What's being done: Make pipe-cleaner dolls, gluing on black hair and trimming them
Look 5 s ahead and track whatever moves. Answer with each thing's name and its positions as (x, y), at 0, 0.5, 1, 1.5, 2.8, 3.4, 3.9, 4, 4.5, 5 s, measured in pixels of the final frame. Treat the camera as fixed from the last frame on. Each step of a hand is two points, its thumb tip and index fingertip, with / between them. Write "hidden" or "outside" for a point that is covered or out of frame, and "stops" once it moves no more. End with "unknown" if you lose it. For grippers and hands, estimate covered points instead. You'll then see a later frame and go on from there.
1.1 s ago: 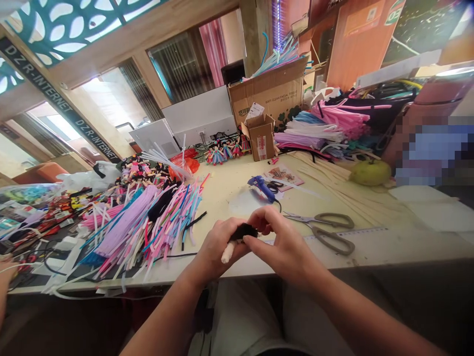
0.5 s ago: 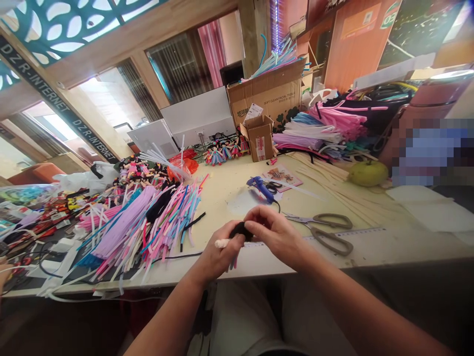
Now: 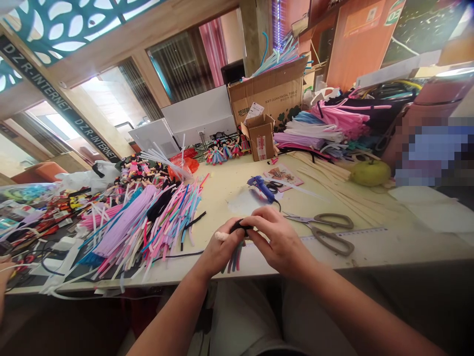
pipe-cleaner doll with black hair and striped skirt: (236, 242) (234, 247) (234, 252) (233, 254) (235, 257) (232, 256) (232, 258) (231, 259) (227, 240) (237, 229)
left hand: (245, 229)/(252, 221) (221, 214)/(247, 225) (243, 228)/(246, 227) (227, 224)/(245, 230) unknown
right hand: (250, 229)/(241, 225) (259, 219)/(249, 215) (244, 233)/(234, 221) (244, 232)/(236, 219) (243, 231)/(240, 217) (245, 230)/(238, 222) (240, 234)/(235, 227) (240, 234)/(235, 228) (253, 227)/(253, 223) (239, 239)/(239, 237)

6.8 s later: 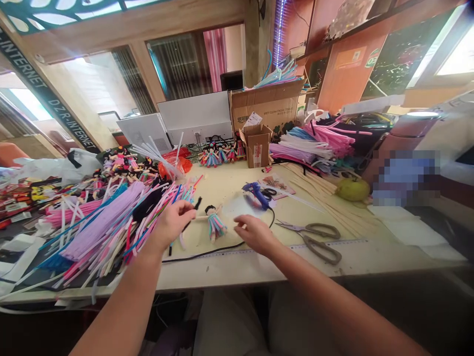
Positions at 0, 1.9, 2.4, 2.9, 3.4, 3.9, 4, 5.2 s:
pipe-cleaner doll with black hair and striped skirt: (214, 221) (216, 222) (207, 228) stops
large grey-handled scissors: (310, 236) (295, 228) (295, 234) (289, 242) (282, 253) (274, 261) (273, 262) (277, 262)
black pipe-cleaner length: (197, 205) (210, 209) (197, 217) (220, 220) (247, 223) (247, 229) (247, 230) (251, 231)
left hand: (197, 212)/(194, 212) (218, 216)/(209, 216) (207, 224)/(203, 221) unknown
right hand: (237, 227)/(234, 222) (301, 239)/(294, 227) (300, 246)/(292, 232) (284, 244)/(274, 237) (279, 259)/(264, 250) (269, 267)/(260, 256) (269, 269)/(259, 258) (273, 268)/(262, 258)

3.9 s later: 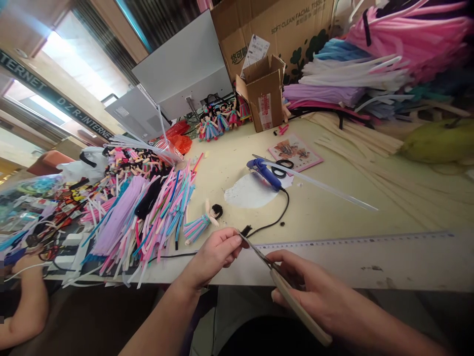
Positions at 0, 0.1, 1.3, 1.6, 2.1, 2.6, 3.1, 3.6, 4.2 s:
large grey-handled scissors: (278, 277) (278, 277) (284, 276) (284, 277) (284, 277) (284, 262) (280, 242) stops
black pipe-cleaner length: (244, 232) (244, 233) (249, 233) (249, 234) (250, 233) (250, 224) (245, 217) stops
left hand: (242, 236)/(244, 248) (242, 237)/(244, 249) (247, 238)/(250, 249) (247, 238)/(251, 248) (248, 237)/(251, 249) (253, 227)/(251, 238) (246, 215)/(249, 223) (243, 220)/(241, 229) (242, 221)/(242, 229)
right hand: (271, 288)/(262, 264) (270, 290)/(262, 266) (276, 288)/(265, 268) (277, 289)/(268, 272) (275, 283)/(268, 271) (271, 261)/(273, 263) (268, 240)/(272, 246) (268, 241)/(267, 244) (269, 237)/(269, 243)

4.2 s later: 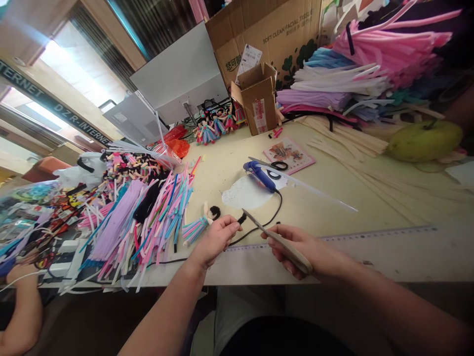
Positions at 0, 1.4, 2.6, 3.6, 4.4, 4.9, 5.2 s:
large grey-handled scissors: (274, 238) (270, 254) hidden (268, 251) (267, 247) (316, 229) (337, 207)
black pipe-cleaner length: (241, 220) (243, 217) (246, 218) (238, 222) (191, 207) (193, 214) (191, 216)
left hand: (239, 222)/(239, 229) (242, 220)/(242, 227) (247, 220)/(245, 227) (242, 220)/(241, 227) (194, 210)/(195, 207) (193, 210)/(192, 204) (210, 209)/(211, 212)
right hand: (265, 236)/(266, 242) (259, 256)/(261, 253) unknown

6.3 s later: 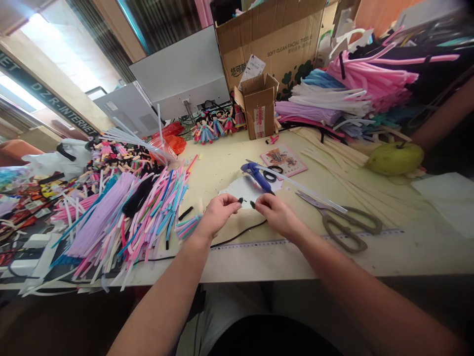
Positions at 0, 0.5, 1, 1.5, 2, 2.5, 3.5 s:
short black pipe-cleaner snippet: (253, 205) (250, 203) (252, 203) (253, 208) (252, 211) (254, 206) (217, 208)
short black pipe-cleaner snippet: (241, 201) (247, 202) (250, 203) (251, 206) (251, 210) (251, 204) (213, 207)
left hand: (242, 205)/(238, 205) (253, 206)/(247, 206) (253, 209)/(250, 211) (254, 212)/(249, 215) (258, 217)/(254, 220) (254, 205)/(250, 205) (218, 207)/(215, 206)
right hand: (255, 204)/(258, 210) (249, 205)/(254, 213) (250, 209)/(250, 199) (259, 197)/(262, 202) (252, 210)/(252, 215) (251, 213)/(250, 218) (269, 221)/(268, 228)

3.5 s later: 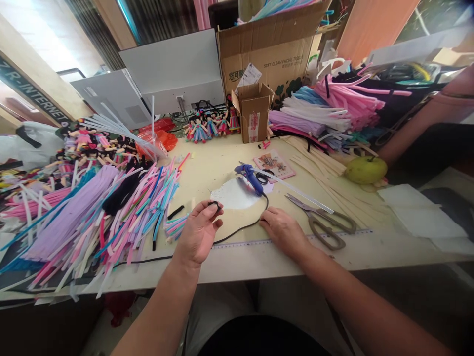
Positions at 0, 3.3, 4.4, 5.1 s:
pipe-cleaner doll with black hair and striped skirt: (180, 225) (186, 206) (194, 187) (201, 189)
short black pipe-cleaner snippet: (216, 205) (237, 193) (237, 193) (233, 197)
short black pipe-cleaner snippet: (213, 203) (235, 191) (235, 191) (229, 197)
left hand: (216, 204)/(213, 203) (199, 203)/(196, 199) (204, 178)/(207, 175) (212, 181)/(215, 182)
right hand: (262, 220)/(261, 226) (247, 259)/(243, 253) (236, 192)/(231, 188) (232, 195)/(227, 195)

